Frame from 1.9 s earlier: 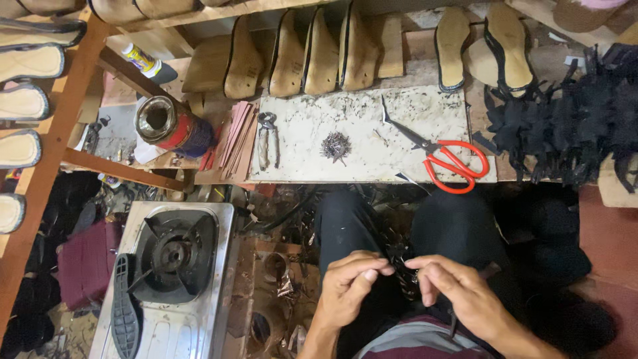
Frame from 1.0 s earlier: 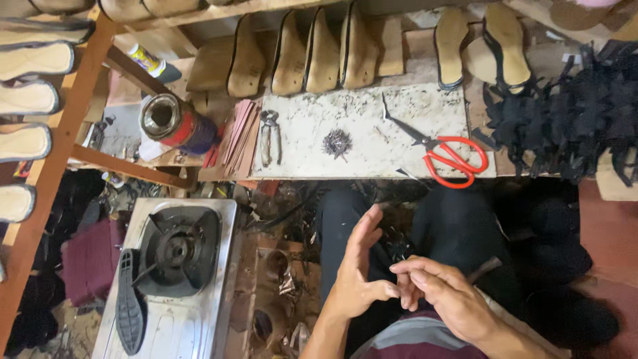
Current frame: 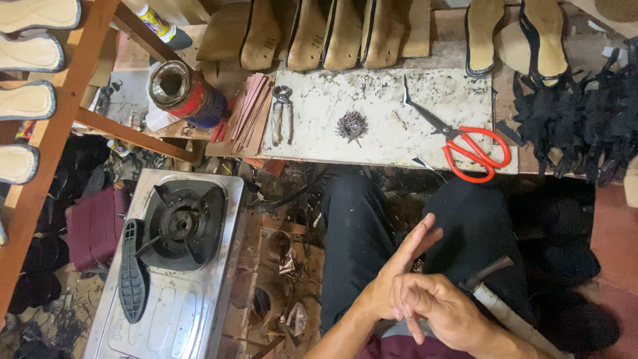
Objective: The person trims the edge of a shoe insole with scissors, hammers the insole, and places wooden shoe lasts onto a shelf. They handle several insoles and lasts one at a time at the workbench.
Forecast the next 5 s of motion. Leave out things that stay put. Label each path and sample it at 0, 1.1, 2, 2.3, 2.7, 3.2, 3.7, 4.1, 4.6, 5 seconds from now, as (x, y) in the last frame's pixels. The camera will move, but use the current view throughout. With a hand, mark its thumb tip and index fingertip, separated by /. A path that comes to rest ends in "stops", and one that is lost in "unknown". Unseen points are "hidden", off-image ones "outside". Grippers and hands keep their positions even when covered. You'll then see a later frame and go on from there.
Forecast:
wooden shoe last: hidden hidden outside outside outside (525, 56) (430, 220) (430, 226) stops
tan black-edged insole: (481, 35) (481, 35) (481, 35) (481, 35) (481, 35) (481, 35) (481, 35) (493, 15) (490, 27) (485, 23)
left hand: (436, 310)/(421, 227) (407, 314)/(443, 244) (369, 233)/(370, 237) (372, 241)/(379, 238) (362, 238)/(365, 235) (385, 247)/(388, 240) (393, 244)/(406, 198) (404, 235)/(417, 203) (402, 242)/(417, 203) (401, 241)/(416, 203)
right hand: (404, 289)/(400, 314) (411, 302)/(391, 305) (450, 194)/(433, 198) (470, 66)/(468, 52) outside (523, 146)/(554, 111) (503, 160)/(506, 142) (465, 74)/(475, 48) (474, 67)/(477, 55) (469, 84)/(473, 56)

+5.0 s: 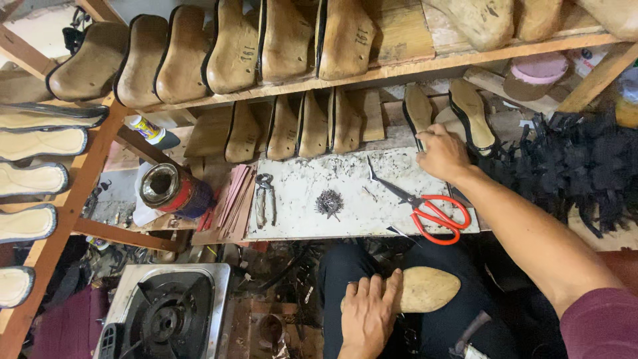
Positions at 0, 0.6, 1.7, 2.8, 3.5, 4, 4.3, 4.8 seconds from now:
wooden shoe last: (413, 290) (412, 291) (399, 312) (396, 312) (399, 312) (400, 311) (393, 311) (393, 311)
thick stack of tan black-edged insoles: (472, 116) (466, 106) (491, 116) outside outside outside stops
left hand: (389, 308)/(395, 268) (389, 304)/(396, 267) (378, 307)/(382, 292) (383, 335)/(380, 293) (381, 338)/(381, 291) (386, 335)/(381, 291) (383, 337)/(375, 298) (381, 337)/(375, 296)
right hand: (420, 157)/(418, 135) (463, 141)/(472, 118) (477, 149)/(467, 125) outside outside outside outside outside

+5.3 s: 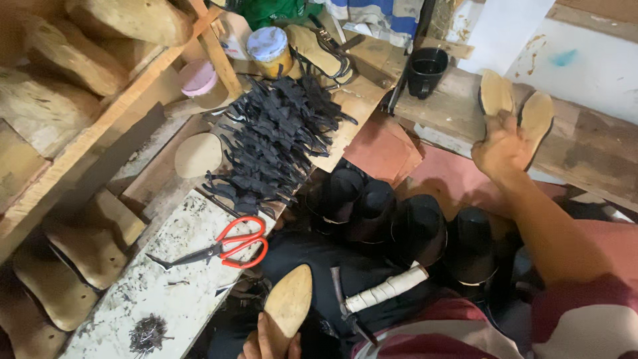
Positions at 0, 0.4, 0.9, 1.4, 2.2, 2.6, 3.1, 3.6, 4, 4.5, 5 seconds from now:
wooden shoe last: (285, 307) (286, 307) (287, 307) (290, 304) (289, 295) (293, 296) hidden hidden hidden hidden hidden
tan black-edged insoles: (497, 105) (505, 102) (518, 120) (529, 117) (291, 42) (280, 3) outside outside (266, 7) (275, 18) (297, 0)
left hand: (298, 334)/(263, 317) (298, 337)/(262, 318) (299, 335)/(263, 319) (299, 335)/(265, 309) (298, 324)/(264, 299) (303, 325)/(266, 306) unknown
right hand: (477, 144)/(488, 114) (482, 136)/(497, 102) (513, 117)/(535, 99) (511, 151)/(529, 121) (348, 89)/(346, 44) (315, 44)/(314, 7) (312, 42)/(310, 7) (316, 39)/(314, 1) (312, 60)/(305, 20) (321, 62)/(309, 20) (330, 41)/(335, 6)

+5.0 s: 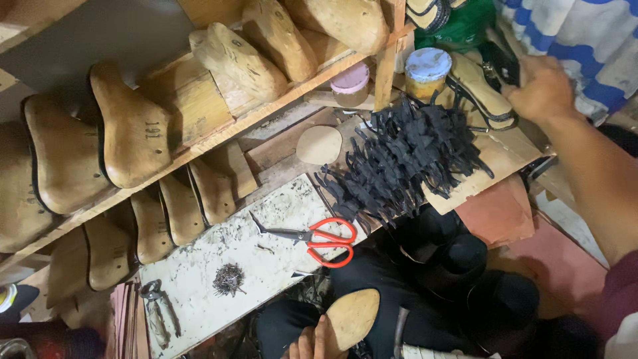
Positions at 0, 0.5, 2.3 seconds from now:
tan black-edged insoles: (508, 55) (508, 74) hidden
right hand: (500, 91)/(523, 57) (513, 94)/(520, 79) (489, 123)/(493, 95)

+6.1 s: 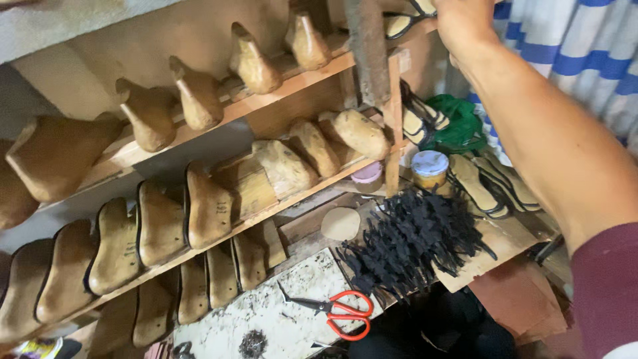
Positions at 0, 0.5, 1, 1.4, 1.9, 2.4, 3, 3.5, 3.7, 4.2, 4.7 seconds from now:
bundle of tan black-edged insoles: hidden (408, 29) (450, 40) (432, 46) (451, 166) (351, 323) (350, 316) outside outside (465, 305) hidden

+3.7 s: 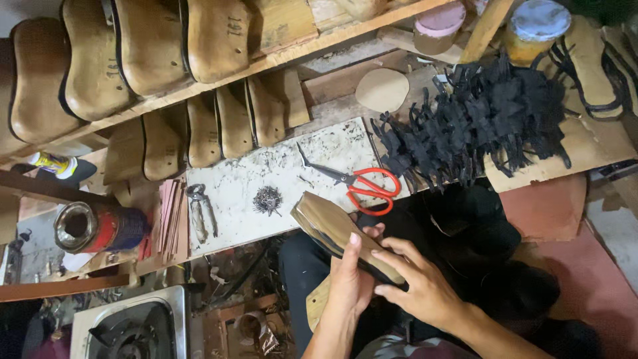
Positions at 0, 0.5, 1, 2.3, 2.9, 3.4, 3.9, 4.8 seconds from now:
wooden shoe last: (319, 302) (358, 300) (355, 300) (418, 228) (396, 221) (339, 245) (360, 253) (359, 243)
bundle of tan black-edged insoles: (347, 237) (515, 215) hidden hidden hidden hidden hidden hidden
left hand: (354, 238)/(367, 230) (388, 309)/(373, 262) (397, 314)/(389, 270) (357, 245)/(356, 215) (366, 265)/(354, 221) (335, 262)/(334, 223) (352, 279)/(348, 237) (350, 262)/(348, 231)
right hand: (383, 291)/(377, 253) (508, 279)/(541, 256) outside (457, 256)/(446, 222) (425, 259)/(435, 215) (430, 231)/(423, 214) (568, 41)/(580, 22) unknown

